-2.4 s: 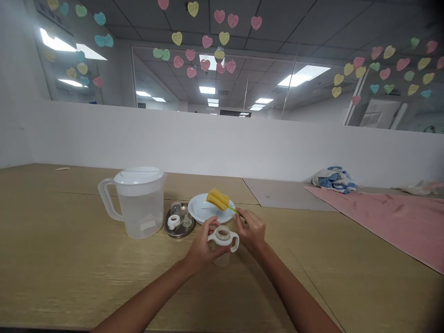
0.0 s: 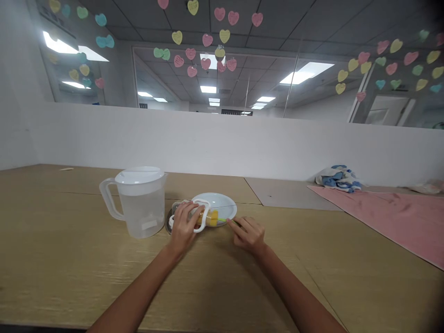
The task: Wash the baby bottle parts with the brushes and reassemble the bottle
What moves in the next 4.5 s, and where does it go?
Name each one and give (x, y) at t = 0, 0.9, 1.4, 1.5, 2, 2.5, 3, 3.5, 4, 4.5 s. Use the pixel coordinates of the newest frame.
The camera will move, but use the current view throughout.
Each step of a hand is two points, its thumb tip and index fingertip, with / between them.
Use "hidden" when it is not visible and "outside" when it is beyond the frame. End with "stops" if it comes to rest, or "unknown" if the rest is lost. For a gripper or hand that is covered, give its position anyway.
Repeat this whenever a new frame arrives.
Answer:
yellow sponge brush with green handle: (216, 219) (222, 212) (246, 201) (248, 203) (242, 219) (244, 225) (244, 225) (244, 225) hidden hidden
clear baby bottle with white handles: (192, 216) (192, 209) (182, 206) (185, 208) (216, 237) stops
clear weighted straw assembly: (186, 210) (186, 210) (186, 210) (186, 210) (186, 210) (186, 205) (187, 201) (188, 197) (204, 213) (205, 212)
thin wire straw brush: (221, 206) (221, 206) (221, 206) (221, 206) (221, 206) (221, 206) (216, 204) (221, 201) (214, 200) (214, 192)
left hand: (197, 218)/(205, 206) (194, 212)/(201, 198) (190, 207)/(191, 195) (196, 210)/(188, 196) (222, 247)/(219, 222) (180, 216)/(184, 213) (181, 218)/(181, 220) (186, 202)/(191, 197) (208, 211)/(209, 216) (207, 214)/(210, 219)
right hand: (239, 226)/(227, 222) (244, 217)/(235, 216) (258, 219)/(254, 209) (258, 220)/(255, 210) (247, 224)/(243, 217) (237, 203)/(236, 202) (232, 204)/(231, 200) (226, 193)/(222, 191) (216, 196)/(216, 200) (219, 180)/(217, 189)

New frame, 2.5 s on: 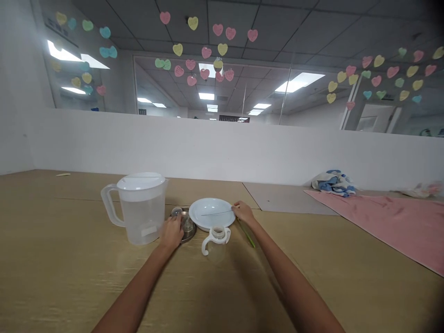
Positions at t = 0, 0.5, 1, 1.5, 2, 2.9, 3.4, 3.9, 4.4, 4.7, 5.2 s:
clear weighted straw assembly: (187, 210) (187, 206) (188, 202) (204, 218) (205, 218) (202, 216) (203, 217) (203, 216) (203, 215) (201, 210) (199, 209)
thin wire straw brush: (217, 213) (216, 209) (221, 206) (215, 205) (214, 198) (203, 195) (204, 193) (206, 193) (202, 198) (199, 201) hidden
left hand: (179, 222)/(184, 219) (181, 224)/(180, 225) (186, 207)/(190, 203) (207, 217)/(209, 221) (207, 220)/(209, 224) (206, 217)/(209, 223) (205, 217)/(209, 219) (204, 217)/(209, 218) (205, 216)/(209, 216) (203, 211)/(207, 209) (202, 209)/(206, 210)
right hand: (235, 208)/(235, 207) (231, 209)/(230, 205) (225, 199)/(221, 196) (216, 201)/(215, 205) (219, 185)/(216, 194) (204, 188)/(205, 200) (205, 187)/(207, 199) (206, 186)/(207, 198) (200, 192)/(202, 203) (197, 198)/(197, 205) (196, 197)/(189, 197)

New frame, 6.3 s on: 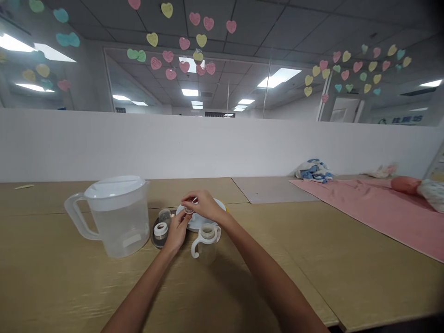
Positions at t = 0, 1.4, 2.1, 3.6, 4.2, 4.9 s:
clear weighted straw assembly: (188, 212) (199, 222) (198, 216) (200, 192) (205, 208) (204, 234)
thin wire straw brush: hidden (208, 200) hidden (195, 217) stops
left hand: (193, 212)/(195, 213) (201, 221)/(203, 225) (198, 218)/(202, 222) (169, 218)/(176, 213) (171, 221)/(175, 216) (172, 222)/(168, 209)
right hand: (183, 204)/(180, 205) (216, 181)/(215, 185) (200, 223)/(197, 219) (201, 188)/(197, 189) (206, 204)/(203, 208) (208, 233)/(204, 221)

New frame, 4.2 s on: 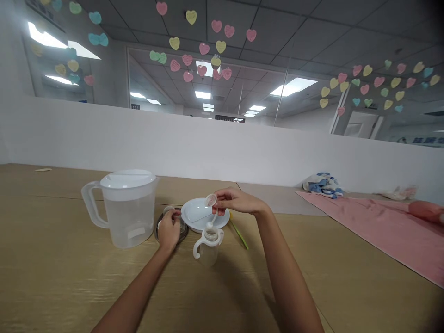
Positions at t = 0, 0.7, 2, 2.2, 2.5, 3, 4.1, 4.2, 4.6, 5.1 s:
clear weighted straw assembly: (213, 210) (208, 236) stops
white screw collar ring: (163, 226) (163, 226) hidden hidden (173, 217) (175, 216) (198, 206) (199, 205) (195, 206) (189, 212)
clear silicone nipple: (176, 216) (176, 216) hidden hidden (174, 219) (177, 217) (194, 211) (194, 209) (196, 207) (190, 212)
left hand: (175, 219)/(180, 214) (176, 220)/(173, 207) (179, 217)/(175, 218) (174, 219)/(176, 221) (169, 218)/(175, 213) (176, 221)/(181, 214) (194, 215)/(191, 208) (196, 215)/(193, 207) (193, 215)/(196, 208) (188, 217)/(192, 215)
right hand: (214, 206)/(210, 209) (213, 235)/(209, 223) (208, 220)/(206, 214) (208, 219)/(207, 214) (209, 218)/(207, 214) (210, 217)/(209, 213) (193, 217)/(191, 201) (193, 217)/(193, 199) (190, 215)/(191, 201) (191, 215)/(186, 208)

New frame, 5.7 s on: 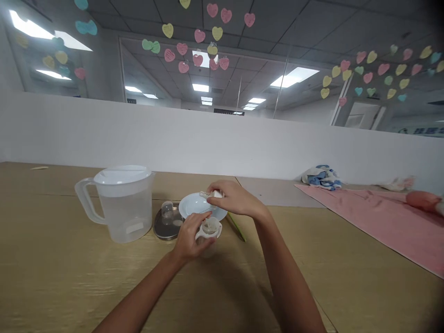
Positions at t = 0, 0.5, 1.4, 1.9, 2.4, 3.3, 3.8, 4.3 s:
white screw collar ring: (216, 195) (211, 219) (208, 222) (209, 224) (207, 221) (211, 223) stops
clear silicone nipple: (206, 194) (212, 211) (209, 215) hidden hidden (211, 217) stops
clear dome bottle cap: (167, 211) (167, 211) (167, 211) (167, 211) (167, 211) (171, 203) (212, 217) (211, 217)
left hand: (210, 231)/(210, 212) (211, 231)/(205, 205) (213, 234)/(200, 200) (214, 233)/(202, 202) (215, 233)/(204, 203) (177, 204)/(173, 195) (211, 224)/(215, 208) (215, 225)/(216, 210)
right hand: (212, 197)/(209, 190) (215, 217)/(208, 213) (218, 216)/(208, 222) (206, 219)/(213, 222) (206, 212)/(214, 214) (255, 311)/(245, 292) (258, 317)/(246, 295) (257, 315)/(246, 297)

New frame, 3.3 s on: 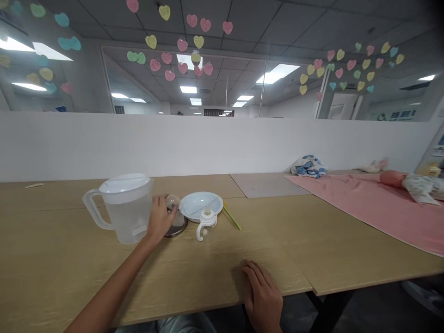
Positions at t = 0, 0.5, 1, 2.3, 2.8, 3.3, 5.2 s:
clear dome bottle cap: (172, 203) (208, 209) stops
left hand: (177, 204)/(173, 196) (208, 216)/(210, 203) (212, 216)/(211, 204) unknown
right hand: (250, 280)/(242, 267) (252, 283)/(242, 269) (251, 282)/(242, 271) (212, 308)/(216, 269) unknown

